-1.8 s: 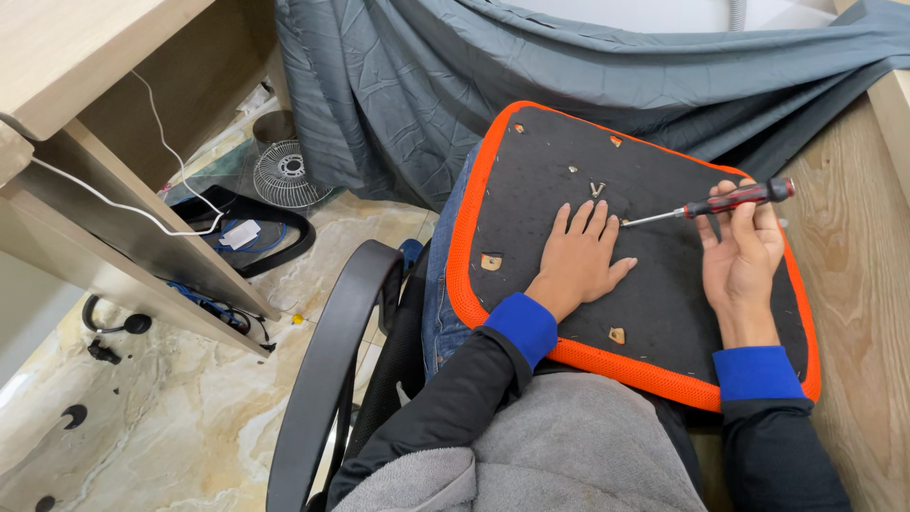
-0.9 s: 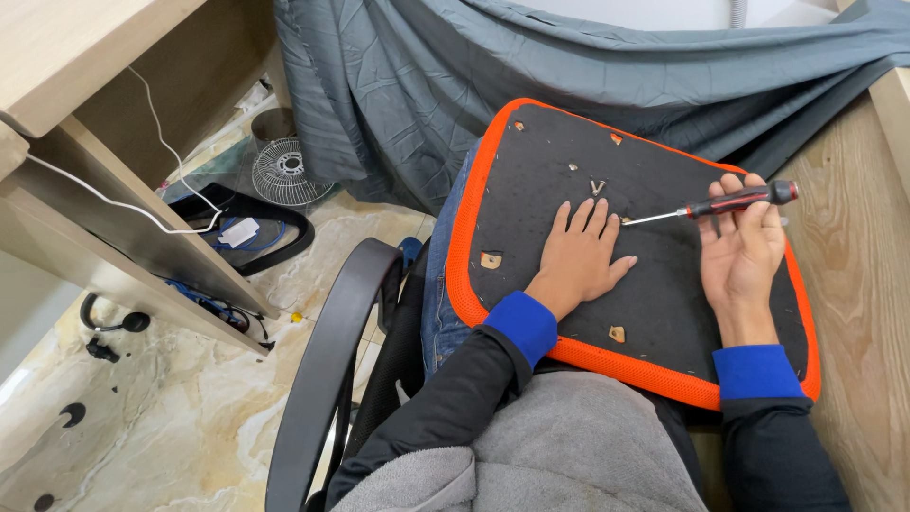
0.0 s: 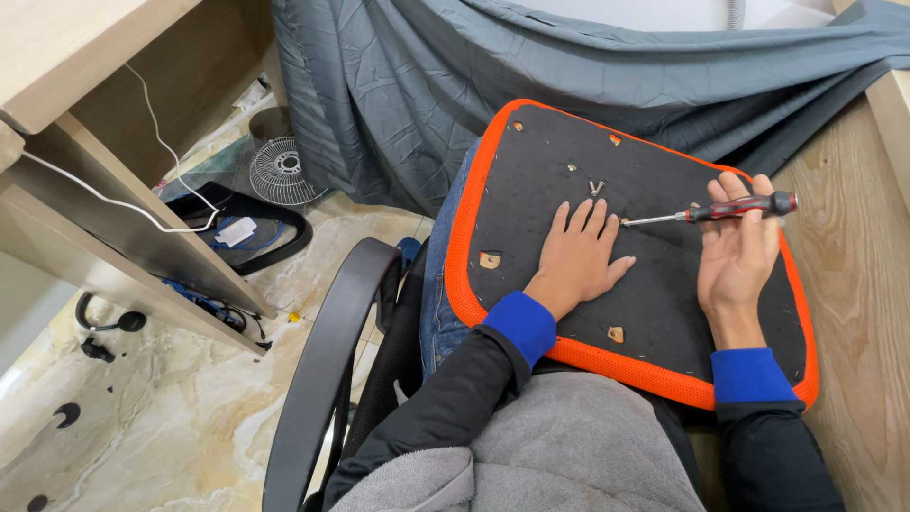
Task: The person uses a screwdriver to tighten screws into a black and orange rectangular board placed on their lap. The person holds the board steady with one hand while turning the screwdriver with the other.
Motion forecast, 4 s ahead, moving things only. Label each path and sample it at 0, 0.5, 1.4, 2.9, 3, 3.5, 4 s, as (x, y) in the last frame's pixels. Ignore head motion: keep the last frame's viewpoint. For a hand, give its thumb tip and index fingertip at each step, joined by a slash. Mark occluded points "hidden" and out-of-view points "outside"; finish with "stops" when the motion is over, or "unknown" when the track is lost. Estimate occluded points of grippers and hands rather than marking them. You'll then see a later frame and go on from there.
right hand: (759, 210)/(758, 181) (739, 209)/(752, 185) (738, 215)/(793, 191) (707, 218)/(786, 187) (706, 221)/(783, 189) (715, 212)/(777, 186) (723, 213)/(787, 190)

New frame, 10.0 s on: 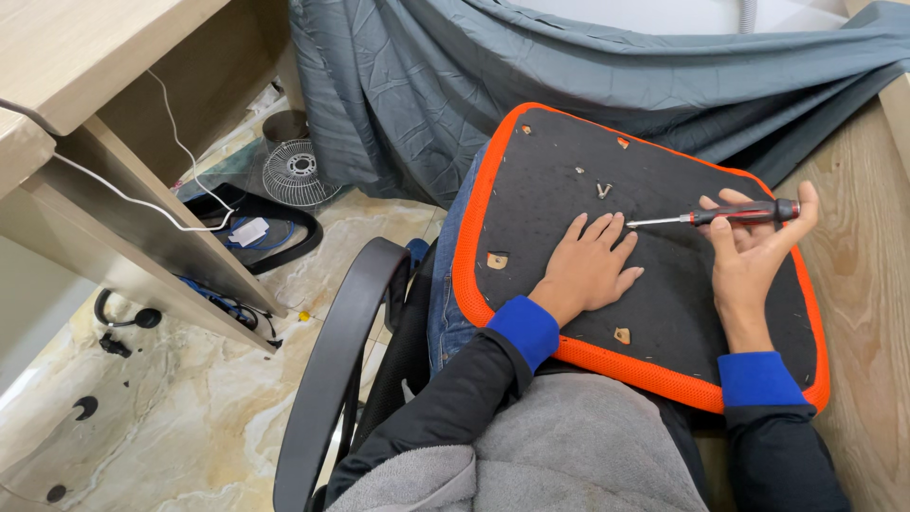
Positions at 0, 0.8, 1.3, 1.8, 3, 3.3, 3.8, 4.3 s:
right hand: (718, 224)/(794, 195) (726, 220)/(781, 198) (759, 207)/(763, 198) (748, 206)/(749, 202) (773, 207)/(745, 191) (756, 205)/(748, 202) (769, 205)/(746, 204) (766, 208)/(753, 192)

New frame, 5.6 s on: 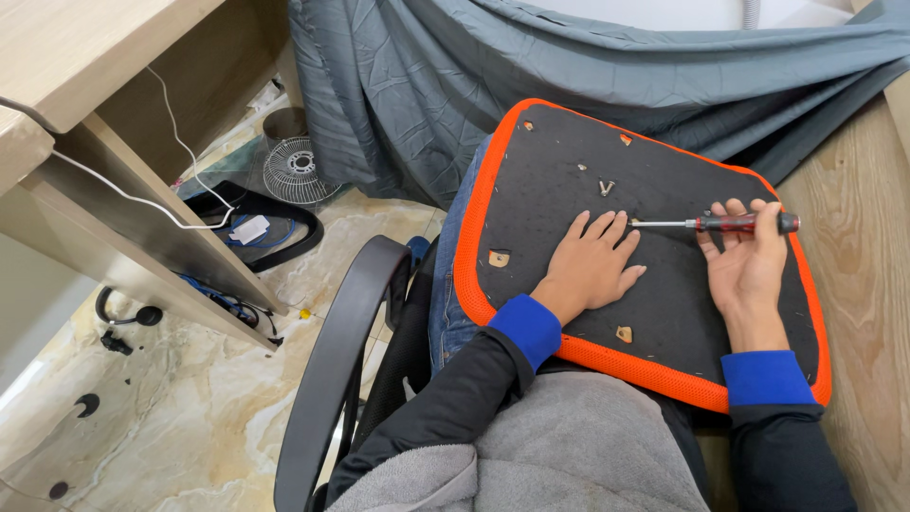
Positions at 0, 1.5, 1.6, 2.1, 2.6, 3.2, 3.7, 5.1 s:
right hand: (777, 207)/(757, 205) (774, 207)/(753, 194) (765, 206)/(756, 197) (758, 202)/(746, 198) (775, 201)/(752, 198) (778, 204)/(749, 205) (772, 203)/(751, 199) (741, 204)/(752, 205)

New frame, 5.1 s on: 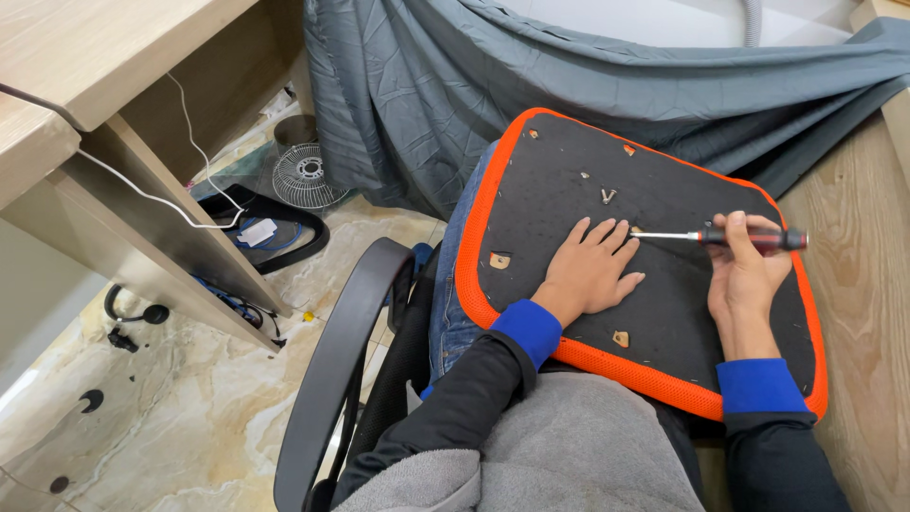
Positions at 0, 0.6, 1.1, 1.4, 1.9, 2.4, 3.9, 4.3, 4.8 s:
red and black screwdriver: (721, 236) (721, 220) stops
right hand: (740, 215)/(751, 217) (763, 213)/(751, 207) (773, 210)/(750, 201) stops

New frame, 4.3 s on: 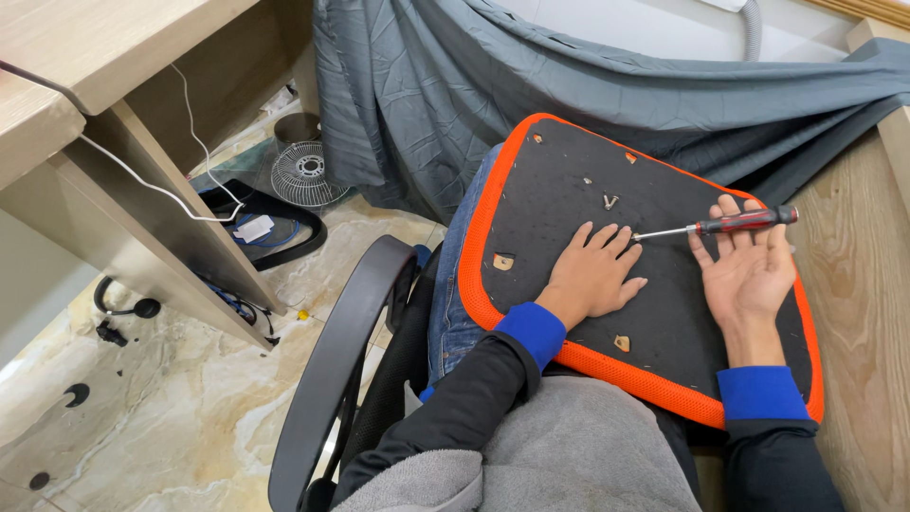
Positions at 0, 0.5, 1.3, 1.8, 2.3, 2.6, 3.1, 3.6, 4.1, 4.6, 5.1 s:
right hand: (780, 225)/(750, 208) (777, 226)/(752, 207) (784, 226)/(758, 215) (783, 225)/(754, 215) (785, 226)/(755, 212) (776, 217)/(770, 214) (776, 221)/(753, 212) stops

